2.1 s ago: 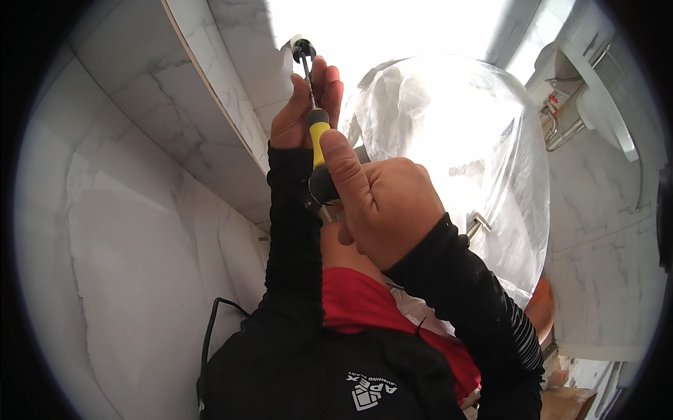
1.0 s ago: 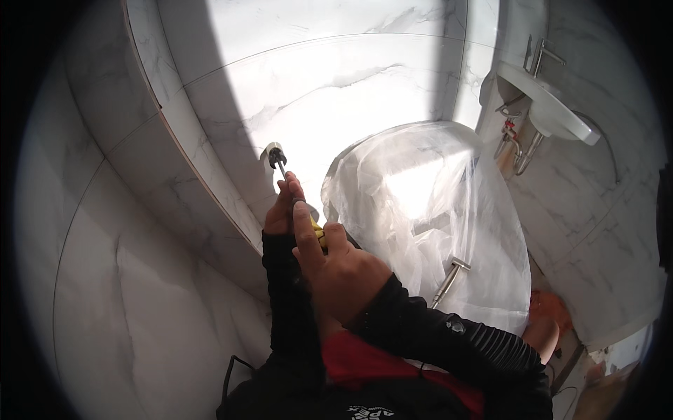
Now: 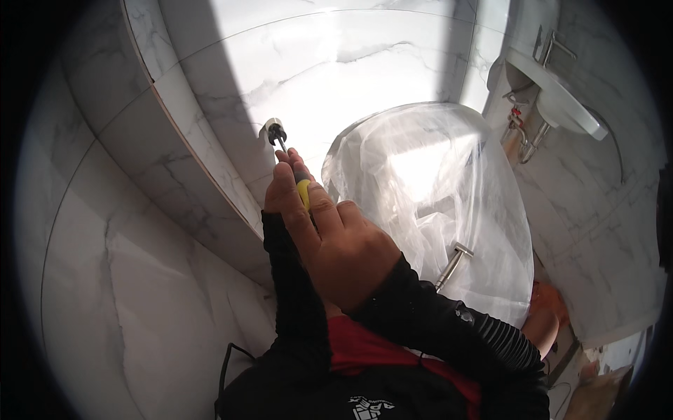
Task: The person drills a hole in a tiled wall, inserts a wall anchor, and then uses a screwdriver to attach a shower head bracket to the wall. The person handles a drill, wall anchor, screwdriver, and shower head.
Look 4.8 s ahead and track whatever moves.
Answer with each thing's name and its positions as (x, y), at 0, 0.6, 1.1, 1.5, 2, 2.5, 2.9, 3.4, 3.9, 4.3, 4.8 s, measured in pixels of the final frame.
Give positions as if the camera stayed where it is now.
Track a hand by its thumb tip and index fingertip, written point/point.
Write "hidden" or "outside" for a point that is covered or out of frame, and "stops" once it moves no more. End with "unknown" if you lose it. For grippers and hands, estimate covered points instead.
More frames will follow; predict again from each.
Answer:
yellow and black screwdriver: (302, 186) (312, 195) (300, 196) (301, 188) (294, 179) (289, 181) (288, 179) (298, 188) (292, 191) (290, 182) (302, 183)
left hand: (283, 154)/(299, 157) (255, 153)/(292, 142) (259, 125)/(283, 123) (259, 124)/(282, 125) (270, 159)/(297, 151) (259, 129)/(278, 126) (253, 130)/(283, 123) (277, 166)/(296, 156) (250, 153)/(293, 141) (260, 132)/(280, 124) (265, 129)/(279, 126)
right hand: (291, 220)/(304, 167) (320, 226)/(305, 177) (295, 223)/(310, 180) (294, 204)/(306, 172) (300, 214)/(289, 171) (297, 209)/(278, 167) (288, 209)/(273, 166) (295, 194)/(310, 155) (287, 210)/(304, 166) (275, 218)/(268, 166) (304, 196)/(321, 165)

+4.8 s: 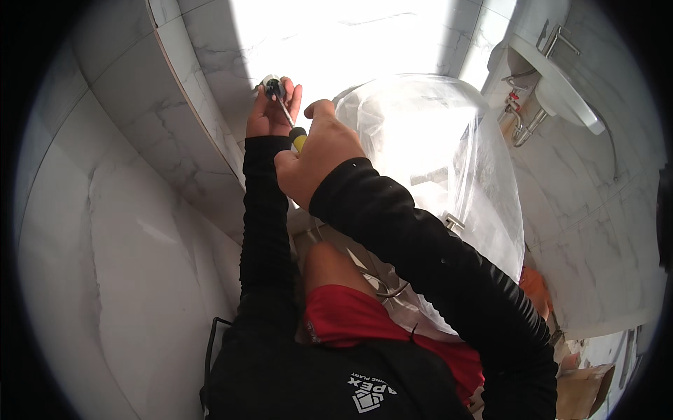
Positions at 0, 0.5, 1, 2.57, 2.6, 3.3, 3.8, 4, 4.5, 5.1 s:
yellow and black screwdriver: (298, 135) (297, 130) (276, 101) (279, 108) (286, 120) hidden hidden hidden (254, 137) (269, 174)
left hand: (260, 87)/(274, 84) (259, 85)/(273, 83) (254, 89)/(271, 88) (271, 104)/(291, 91) (271, 104)/(290, 91) (302, 115)/(317, 109) (287, 123)/(302, 117) (277, 126)/(293, 119) (270, 129)/(286, 121) (265, 120)/(282, 109)
right hand: (299, 148)/(318, 119) (288, 145)/(316, 109) (281, 153)/(296, 134) (278, 157)/(276, 145) (276, 157)/(275, 147) (256, 141)/(252, 134) (231, 129)/(229, 120) (221, 138)/(222, 126) (217, 158)/(223, 149) (248, 177)/(235, 156)

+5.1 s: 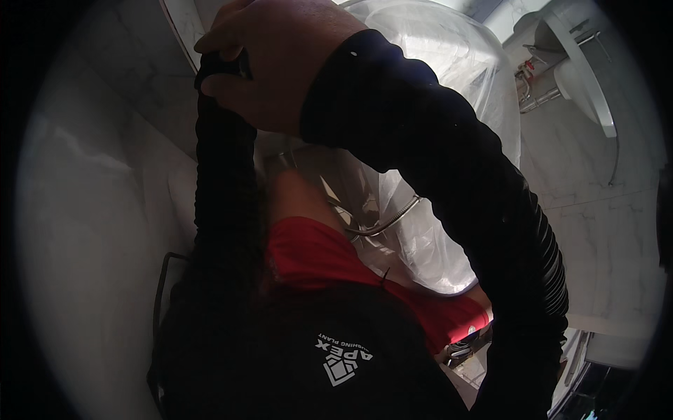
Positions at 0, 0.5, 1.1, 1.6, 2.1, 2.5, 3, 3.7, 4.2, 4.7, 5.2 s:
yellow and black screwdriver: (242, 65) (243, 37) (258, 18) (269, 58) (283, 44) (284, 56) (279, 56) (284, 22) (290, 25) (279, 21) (276, 16)
left hand: (249, 19)/(273, 10) (247, 12)/(270, 3) (240, 10)/(263, 1) (256, 0)/outside outside outside outside outside outside outside outside
right hand: (211, 67)/(200, 45) (215, 51)/(203, 48) (222, 79)/(193, 59) (243, 69)/(224, 22) (250, 55)/(222, 20) (251, 26)/(239, 2) (240, 41)/(220, 20) (261, 66)/(230, 42) (294, 84)/(264, 73) (265, 65)/(238, 58) (261, 68)/(237, 57)

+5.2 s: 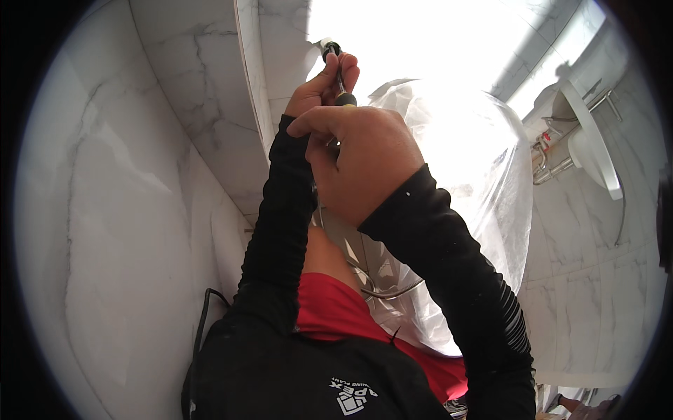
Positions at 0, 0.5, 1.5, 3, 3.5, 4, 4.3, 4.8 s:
yellow and black screwdriver: (346, 102) (349, 103) (357, 129) (348, 116) (350, 120) (353, 105) (358, 115) (338, 119)
left hand: (321, 58)/(340, 64) (327, 50)/(348, 56) (332, 71)/(355, 68) (322, 68)/(336, 71) (325, 67)/(337, 71) (322, 63)/(336, 72) (331, 60)/(343, 71) (322, 61)/(335, 70)
right hand: (329, 149)/(307, 131) (345, 159)/(322, 136) (339, 184)/(342, 185) (334, 171)/(320, 150) (349, 182)/(336, 165) (332, 158)/(309, 134) (366, 155)/(339, 143) (315, 160)/(289, 136)

